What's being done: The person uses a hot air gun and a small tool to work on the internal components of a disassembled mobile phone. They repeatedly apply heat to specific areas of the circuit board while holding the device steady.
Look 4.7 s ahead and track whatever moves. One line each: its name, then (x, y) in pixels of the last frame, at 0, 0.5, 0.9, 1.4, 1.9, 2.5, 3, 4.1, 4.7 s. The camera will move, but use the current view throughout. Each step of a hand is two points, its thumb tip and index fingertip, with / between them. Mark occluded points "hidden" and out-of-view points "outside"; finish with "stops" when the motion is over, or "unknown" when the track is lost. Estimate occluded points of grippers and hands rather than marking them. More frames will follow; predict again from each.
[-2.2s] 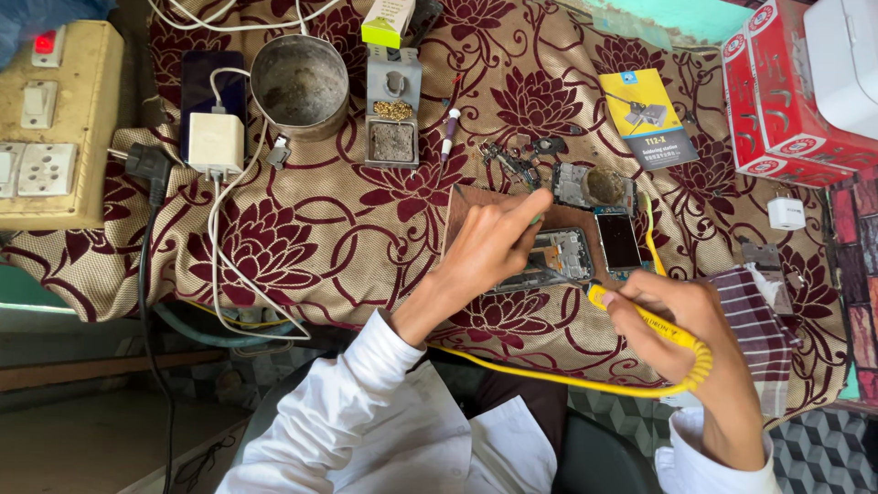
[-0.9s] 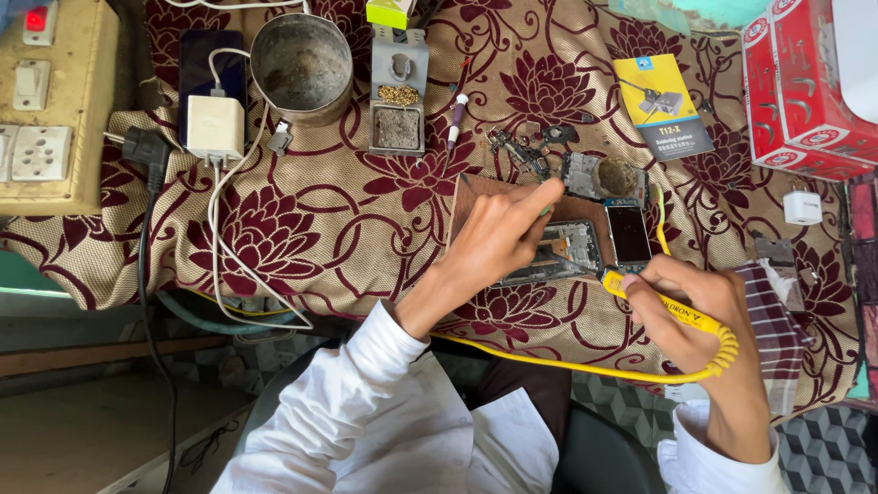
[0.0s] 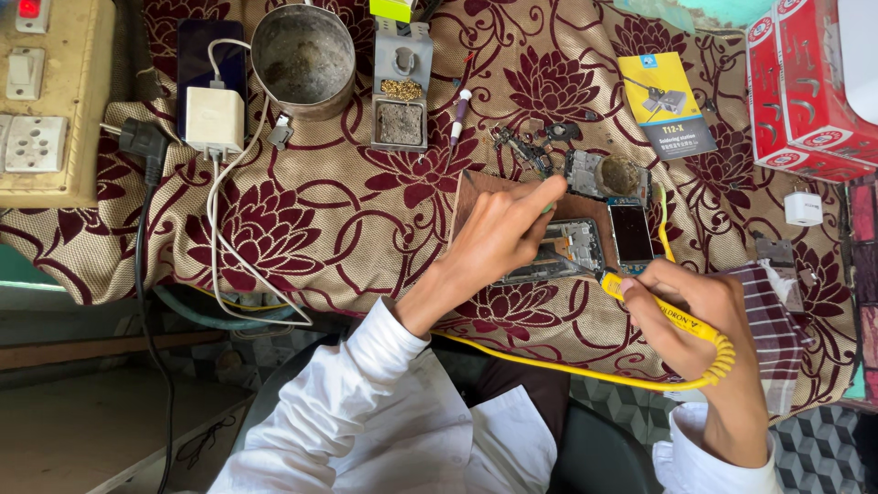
yellow soldering iron: (648, 301) (648, 279) (644, 278) (647, 270) (652, 281) (655, 285) (646, 289) (643, 287) (654, 278)
right hand: (631, 289)/(641, 304) (628, 265)/(642, 289) (616, 273)/(635, 289) (623, 261)/(635, 283) (626, 281)/(640, 290) (633, 276)/(642, 281) (627, 282)/(634, 288) (625, 277)/(645, 296) (622, 277)/(639, 290)

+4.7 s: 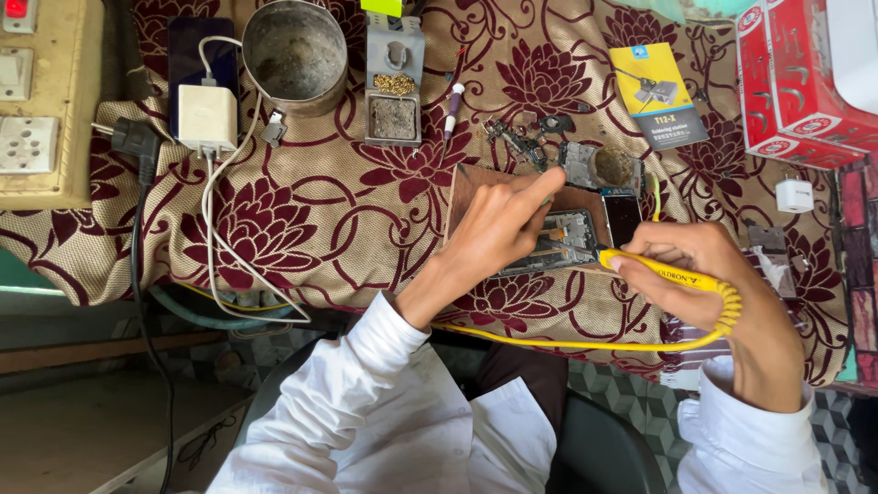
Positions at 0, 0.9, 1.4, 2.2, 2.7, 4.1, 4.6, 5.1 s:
yellow soldering iron: (648, 269) (642, 271) (645, 270) (660, 286) (639, 292) (639, 284) (638, 264) (643, 242)
right hand: (616, 269)/(633, 281) (613, 258)/(618, 277) (614, 268)/(613, 264) (641, 274)/(650, 283) (624, 282)/(635, 288) (618, 271)/(632, 290) (610, 261)/(631, 276) (627, 233)/(640, 258)

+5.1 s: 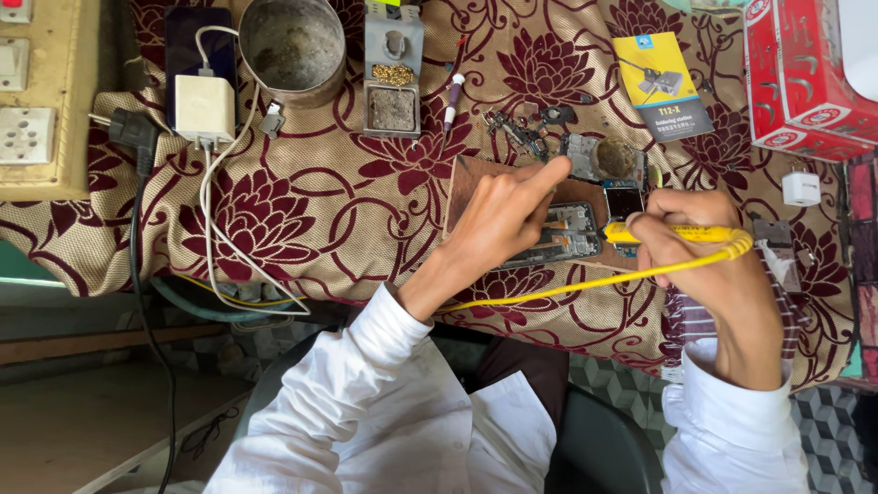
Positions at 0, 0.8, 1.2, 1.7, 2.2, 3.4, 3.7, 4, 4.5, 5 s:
yellow soldering iron: (650, 235) (647, 250) (640, 258) (651, 259) (636, 270) (646, 236) (640, 256) (642, 258) (642, 255) (634, 267)
left hand: (533, 210)/(561, 171) (535, 211)/(565, 172) (537, 208)/(564, 171) (538, 208)/(568, 167) (538, 210)/(570, 164) (541, 200)/(564, 160) stops
right hand: (634, 226)/(647, 251) (630, 240)/(643, 265) (611, 256)/(630, 270) (631, 241)/(647, 274) (608, 264)/(630, 274) (625, 221)/(650, 243) (607, 253)/(636, 266) (613, 265)/(629, 271) (618, 237)/(641, 258) (604, 259)/(631, 274)

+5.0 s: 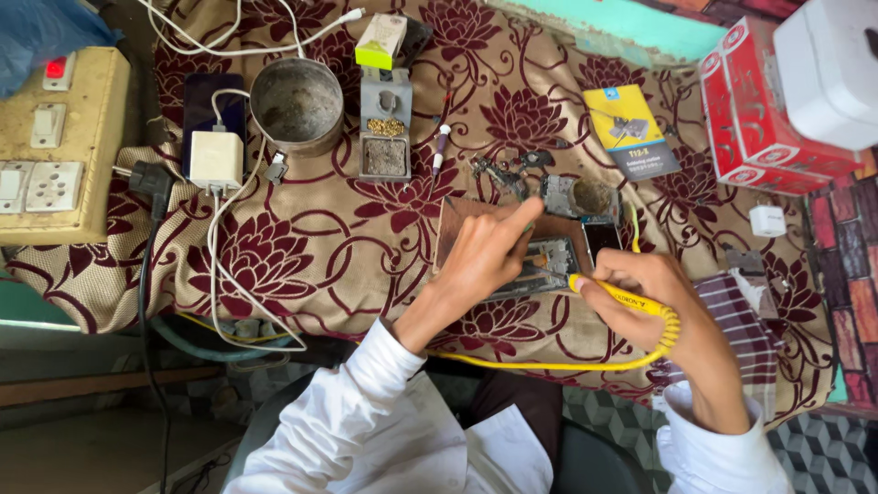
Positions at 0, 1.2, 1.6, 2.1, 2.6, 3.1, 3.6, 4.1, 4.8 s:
yellow soldering iron: (609, 294) (614, 288) (632, 303) (615, 326) (615, 323) (618, 320) (608, 324) (609, 335) (577, 359)
right hand: (581, 288)/(608, 301) (586, 281)/(610, 297) (613, 290)/(626, 303) (601, 312)/(613, 321) (595, 309)/(609, 325) (603, 304)/(612, 325) (588, 322)/(596, 324) (594, 321)/(603, 325) (563, 349)/(573, 347)

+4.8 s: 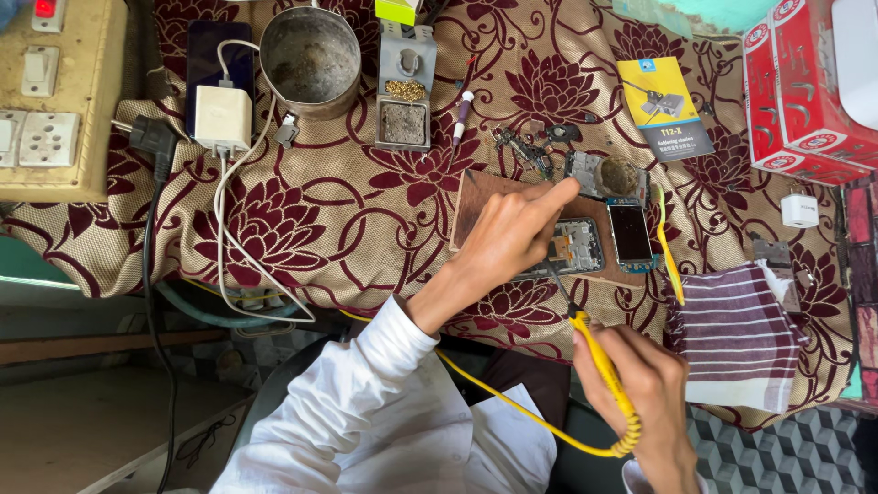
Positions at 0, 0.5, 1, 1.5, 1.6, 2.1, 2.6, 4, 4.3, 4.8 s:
yellow soldering iron: (594, 350) (607, 334) (585, 337) (589, 320) (585, 314) (589, 318) (657, 313) (658, 306) (655, 300) (650, 285)
right hand: (580, 338)/(591, 337) (595, 316)/(608, 335) (572, 322)/(588, 339) (577, 306)/(597, 323) (570, 301)/(584, 313) (574, 304)/(591, 315) (631, 304)/(647, 287) (651, 283)/(656, 298) (646, 279)/(652, 293) (636, 266)/(647, 287)

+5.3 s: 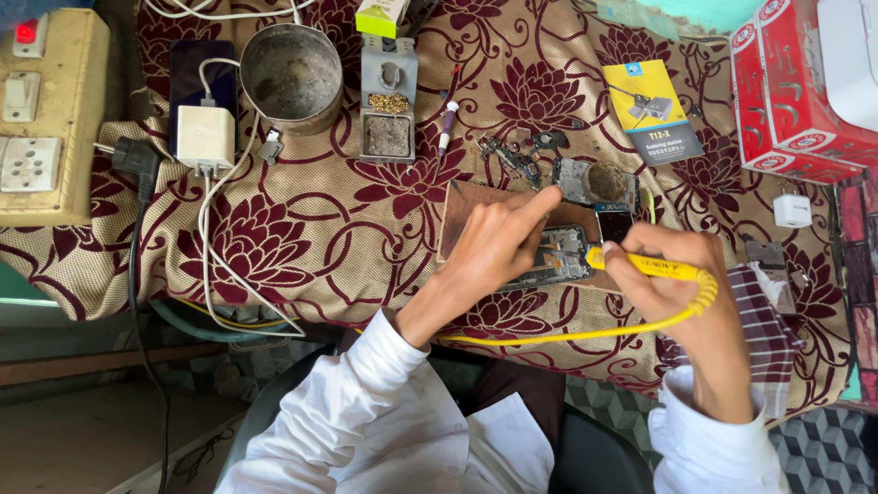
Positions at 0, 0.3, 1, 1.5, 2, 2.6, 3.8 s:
yellow soldering iron: (632, 263) (628, 255) (640, 234) (638, 249) (644, 238) (650, 240) (645, 268)
right hand: (608, 250)/(631, 269) (603, 255)/(622, 263) (609, 230)/(634, 247) (605, 255)/(627, 259) (615, 237)/(634, 248) (621, 225)/(641, 255) (617, 262)/(629, 273)

